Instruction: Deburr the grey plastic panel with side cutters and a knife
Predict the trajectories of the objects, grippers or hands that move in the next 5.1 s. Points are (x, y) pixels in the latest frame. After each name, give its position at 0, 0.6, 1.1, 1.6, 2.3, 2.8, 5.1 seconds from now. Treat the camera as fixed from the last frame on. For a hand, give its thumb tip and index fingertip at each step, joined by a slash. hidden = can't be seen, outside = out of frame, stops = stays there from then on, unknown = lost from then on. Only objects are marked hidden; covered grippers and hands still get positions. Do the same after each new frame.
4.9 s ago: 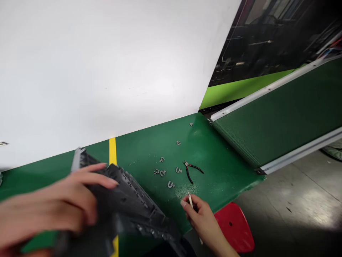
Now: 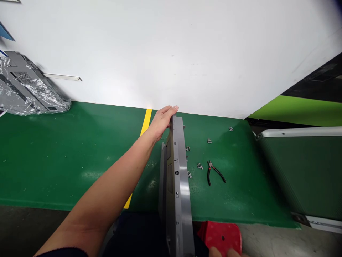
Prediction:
grey plastic panel: (175, 191) (170, 181) (170, 176) (170, 176) (171, 175) (171, 176) hidden
small deburring knife: hidden (196, 159) (176, 119) (176, 121) (177, 122) (176, 124) (176, 120)
left hand: (179, 106)/(174, 117) (171, 103)/(169, 117) (169, 103)/(168, 114) unknown

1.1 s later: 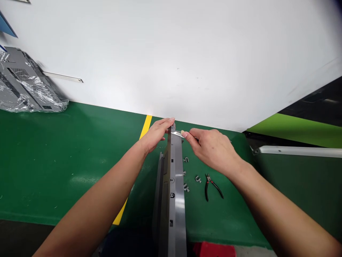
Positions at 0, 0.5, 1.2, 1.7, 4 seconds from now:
right hand: (184, 134)/(197, 147) (184, 136)/(197, 147) (186, 138)/(201, 148) (186, 141)/(201, 150) (186, 135)/(199, 147)

